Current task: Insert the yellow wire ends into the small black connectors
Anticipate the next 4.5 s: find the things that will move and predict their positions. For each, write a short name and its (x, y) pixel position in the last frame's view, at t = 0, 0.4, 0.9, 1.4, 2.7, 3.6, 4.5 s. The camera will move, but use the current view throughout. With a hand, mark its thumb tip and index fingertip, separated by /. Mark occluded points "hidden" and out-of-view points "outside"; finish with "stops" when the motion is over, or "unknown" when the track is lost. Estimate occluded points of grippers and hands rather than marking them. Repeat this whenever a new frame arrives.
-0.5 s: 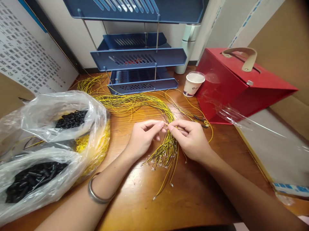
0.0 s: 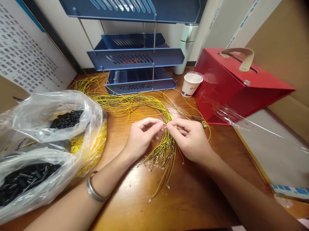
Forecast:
right hand: (168, 128)/(164, 133) (167, 129)/(163, 134) (167, 128)/(164, 134) (167, 128)/(165, 134) (168, 126)/(168, 130) (167, 124)/(166, 127) (168, 124)/(166, 126)

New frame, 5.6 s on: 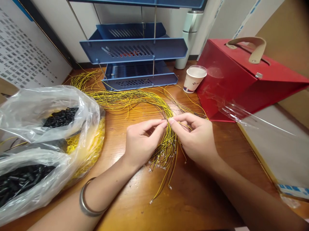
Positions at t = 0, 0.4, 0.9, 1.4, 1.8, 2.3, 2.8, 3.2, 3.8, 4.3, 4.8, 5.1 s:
thin yellow and black wire pair: (168, 120) (168, 120) (168, 119) (168, 119) (168, 120) (166, 122) (166, 122) (166, 124) (166, 125) (165, 126) (166, 124) (166, 122)
left hand: (167, 125)/(168, 123) (167, 125)/(167, 121) (162, 122)/(163, 122) (162, 126)/(164, 121) (163, 128)/(165, 124) (162, 127)/(163, 122) (163, 128)/(164, 127) (163, 128)/(161, 128) (162, 127)/(163, 127) (163, 123)/(161, 129) (160, 122)/(161, 119) (161, 126)/(159, 123)
right hand: (171, 120)/(170, 125) (171, 122)/(170, 126) (171, 120)/(170, 124) (171, 120)/(170, 124) (171, 121)/(169, 124) (169, 123)/(168, 127) (170, 123)/(169, 128) (169, 125)/(168, 128) (168, 127)/(167, 130) (167, 128)/(165, 131) (169, 125)/(168, 129) (170, 124)/(169, 129)

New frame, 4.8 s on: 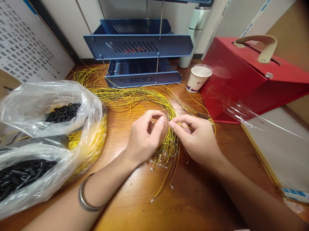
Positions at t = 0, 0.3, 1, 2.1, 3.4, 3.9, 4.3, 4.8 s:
thin yellow and black wire pair: (169, 123) (169, 121) (169, 122) (171, 120) (173, 123) (173, 126) (175, 127) (173, 125)
left hand: (163, 120)/(164, 118) (163, 125)/(162, 121) (166, 125)/(163, 122) (168, 125)/(171, 122) (170, 123)/(173, 118) (172, 125)/(179, 125) (176, 127)/(177, 127) (174, 123)/(170, 127)
right hand: (172, 124)/(171, 128) (173, 123)/(172, 128) (171, 124)/(171, 128) (172, 122)/(171, 127) (173, 125)/(184, 130) (173, 128)/(186, 132) (174, 129)/(188, 133) (173, 128)/(189, 133)

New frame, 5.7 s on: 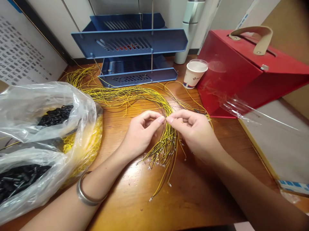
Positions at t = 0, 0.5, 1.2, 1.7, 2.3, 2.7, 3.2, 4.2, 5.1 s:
left hand: (167, 119)/(163, 122) (167, 119)/(163, 122) (170, 122)/(166, 124) (167, 121)/(163, 124) (166, 120)/(164, 125) (161, 119)/(164, 121) (161, 122)/(165, 118) (165, 125)/(165, 125) (165, 126)/(167, 126)
right hand: (167, 120)/(167, 123) (168, 120)/(167, 123) (169, 120)/(169, 128) (165, 123)/(166, 128) (167, 121)/(167, 127) (168, 119)/(168, 125) (168, 120)/(169, 127) (167, 124)/(169, 131) (167, 125)/(171, 132)

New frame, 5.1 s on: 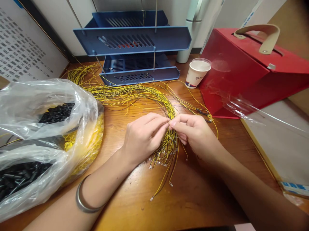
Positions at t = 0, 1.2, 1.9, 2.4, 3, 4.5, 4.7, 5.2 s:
left hand: (167, 126)/(169, 125) (167, 126)/(165, 137) (160, 117)/(163, 125) (163, 124)/(174, 122) (165, 125)/(174, 121) (168, 124)/(167, 127) (168, 122)/(165, 126) (167, 120)/(164, 125)

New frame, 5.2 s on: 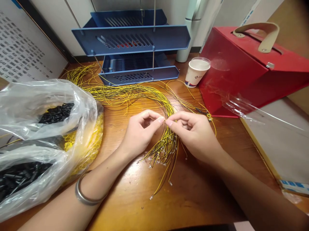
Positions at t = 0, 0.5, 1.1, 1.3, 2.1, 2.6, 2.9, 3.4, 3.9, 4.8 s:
left hand: (166, 119)/(163, 124) (164, 123)/(168, 120) (166, 122)/(170, 120) (166, 120)/(169, 122) (164, 117)/(160, 134) (159, 113)/(165, 125) (163, 117)/(162, 127) (168, 118)/(163, 125) (165, 120)/(168, 115) (166, 119)/(164, 120)
right hand: (167, 122)/(167, 128) (171, 121)/(172, 125) (171, 123)/(170, 126) (170, 121)/(171, 126) (168, 125)/(168, 132) (168, 124)/(168, 131) (168, 124)/(168, 131) (166, 122)/(165, 127) (170, 117)/(170, 121) (168, 120)/(169, 124)

